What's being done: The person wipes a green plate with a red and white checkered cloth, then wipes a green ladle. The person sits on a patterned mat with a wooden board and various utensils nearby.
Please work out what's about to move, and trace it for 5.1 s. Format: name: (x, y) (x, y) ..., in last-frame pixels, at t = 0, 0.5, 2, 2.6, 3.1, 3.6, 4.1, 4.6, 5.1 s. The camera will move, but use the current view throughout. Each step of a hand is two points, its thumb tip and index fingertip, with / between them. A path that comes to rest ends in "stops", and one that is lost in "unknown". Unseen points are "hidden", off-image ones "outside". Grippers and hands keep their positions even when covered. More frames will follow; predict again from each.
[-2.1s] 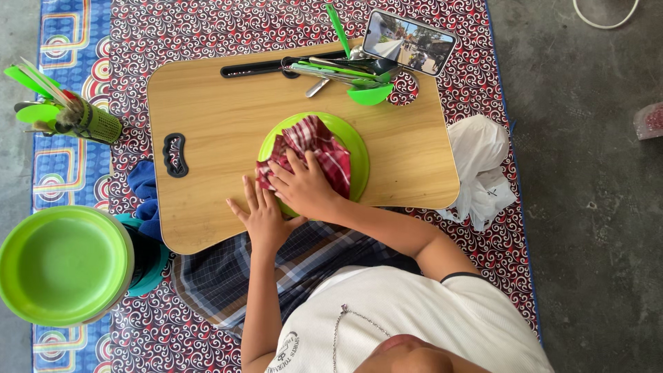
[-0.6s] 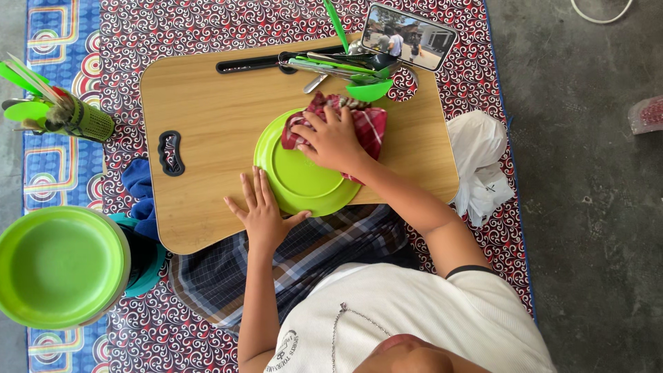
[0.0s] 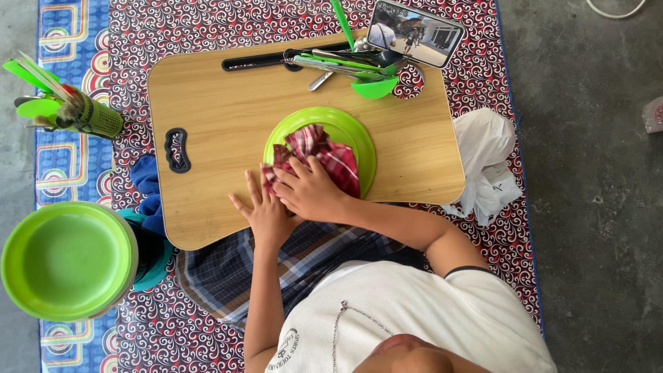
red and white checkered cloth: (316, 164) (360, 176) (364, 175) (367, 134) (309, 137) (330, 172) (370, 169) (389, 147) (363, 130)
right hand: (282, 202)/(280, 186) (333, 203)/(333, 197) (334, 202)/(328, 193) (330, 132)/(333, 114) (271, 164)/(265, 150) (303, 205)/(295, 198) (347, 197)/(341, 190) (362, 149)/(352, 135) (331, 131)/(322, 120)

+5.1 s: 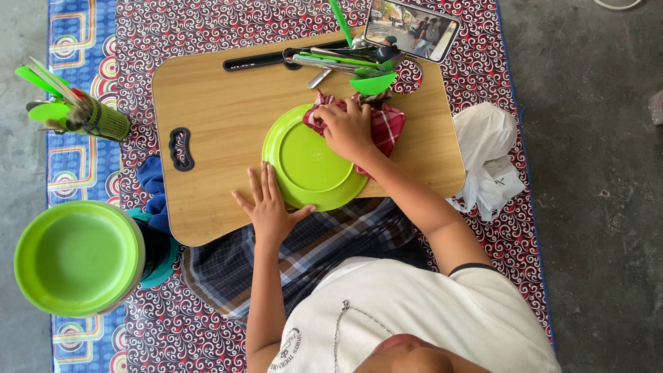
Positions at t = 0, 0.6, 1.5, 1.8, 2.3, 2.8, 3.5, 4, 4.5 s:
red and white checkered cloth: (359, 124) (329, 126) (338, 170) (355, 168) (380, 142) (359, 122) (315, 149) (335, 171) (360, 173)
right hand: (328, 127)/(318, 115) (294, 139)/(288, 125) (309, 204)/(305, 201) (331, 201)/(327, 199) (349, 154)/(343, 138) (323, 131)/(318, 112) (279, 172)/(273, 155) (307, 201)/(301, 194) (338, 204)/(330, 198)

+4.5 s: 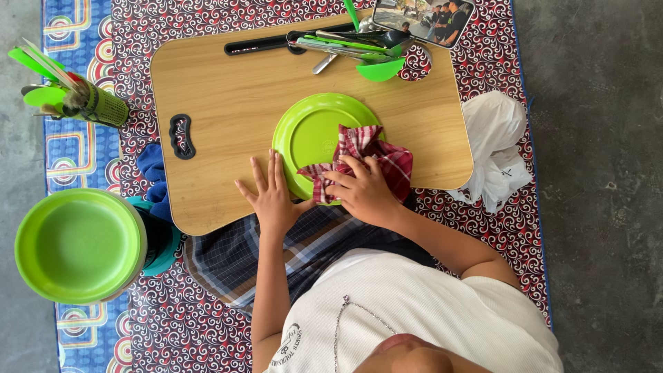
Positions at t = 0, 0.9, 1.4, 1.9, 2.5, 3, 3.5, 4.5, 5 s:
red and white checkered cloth: (363, 166) (388, 127) (361, 121) (310, 134) (337, 159) (354, 162) (389, 148) (342, 122) (300, 153)
right hand: (339, 197)/(331, 191) (354, 128)/(354, 105) (327, 123)/(329, 103) (278, 158)/(277, 139) (306, 200)/(310, 190) (337, 190)/(337, 156) (377, 159)/(378, 137) (322, 137)/(321, 107) (277, 177)/(266, 158)

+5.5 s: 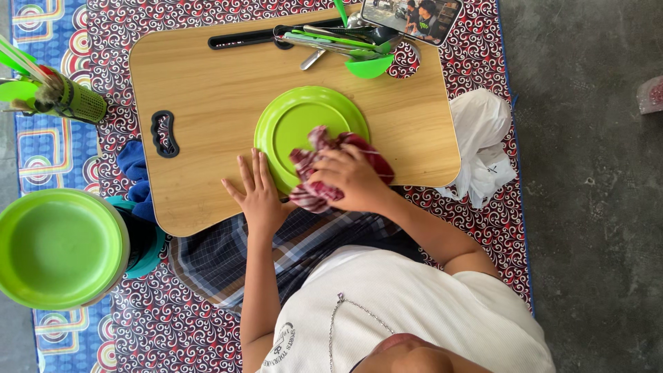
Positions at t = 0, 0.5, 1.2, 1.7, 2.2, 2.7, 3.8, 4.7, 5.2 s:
red and white checkered cloth: (336, 168) (355, 121) (299, 148) (308, 159) (308, 159) (314, 154) (352, 155) (334, 116) (347, 131)
left hand: (304, 199)/(258, 155) (310, 199)/(259, 156) (302, 195)/(270, 155) (310, 196)/(274, 154) (310, 197)/(271, 154) (302, 186)/(280, 150) (313, 197)/(270, 152) (322, 194)/(271, 152) (318, 195)/(273, 154)
right hand: (326, 200)/(314, 180) (337, 132)/(340, 106) (272, 183)/(262, 163) (422, 29)/(467, 9) (440, 27)/(481, 17) (292, 209)/(282, 171) (331, 184)/(334, 156) (320, 136)/(314, 107) (435, 55)/(443, 25)

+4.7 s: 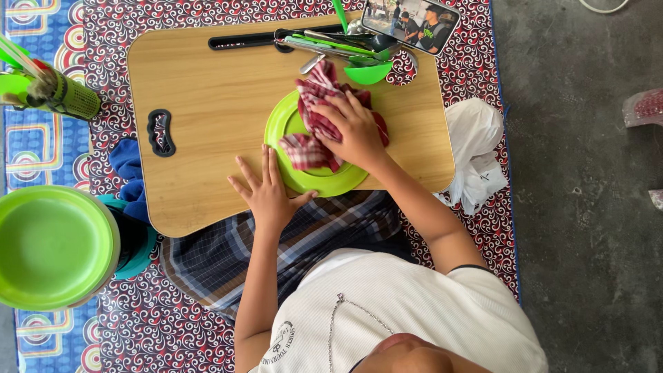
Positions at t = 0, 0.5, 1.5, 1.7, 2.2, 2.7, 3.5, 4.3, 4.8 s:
red and white checkered cloth: (331, 118) (344, 132) (300, 123) (301, 124) (341, 139) (315, 168) (308, 113) (312, 117) (293, 116)
green plastic plate: (319, 141) (321, 144) (317, 147) (311, 154) (304, 161) (312, 143) stops
left hand: (318, 194)/(268, 151) (314, 195)/(270, 153) (313, 200)/(286, 165) (309, 207)/(283, 171) (301, 210)/(276, 177) (306, 189)/(273, 160) (316, 189)/(266, 162) (318, 191)/(270, 160) (314, 195)/(270, 173)
right hand: (318, 136)/(314, 108) (430, 62)/(439, 34) (296, 164)/(278, 143) (296, 157)/(280, 130) (330, 181)/(326, 146) (306, 211)/(291, 191) (289, 142)/(283, 105) (402, 66)/(413, 38) (275, 175)/(273, 140)

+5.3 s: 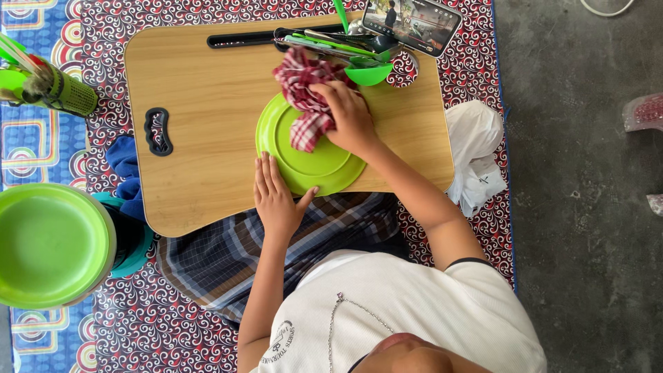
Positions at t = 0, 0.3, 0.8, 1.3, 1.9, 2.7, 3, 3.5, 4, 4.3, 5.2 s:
red and white checkered cloth: (316, 95) (350, 125) (329, 154) (314, 101) (332, 142) (335, 145) (324, 136) (325, 117) (357, 150) (336, 168) (353, 124)
left hand: (318, 188)/(270, 158) (317, 186)/(269, 158) (314, 187)/(284, 157) (319, 188)/(285, 157) (320, 189)/(280, 165) (323, 192)/(282, 167) (322, 193)/(282, 169) (322, 189)/(285, 156) (322, 189)/(285, 156) (311, 187)/(284, 156) (321, 191)/(298, 159)
right hand: (326, 125)/(316, 90) (355, 159)/(348, 132) (330, 197)/(319, 178) (314, 129)/(299, 102) (345, 173)/(333, 137) (354, 117)/(359, 91) (304, 179)/(295, 125) (310, 134)/(302, 101) (343, 169)/(348, 137) (320, 200)/(318, 169) (349, 131)/(359, 100)

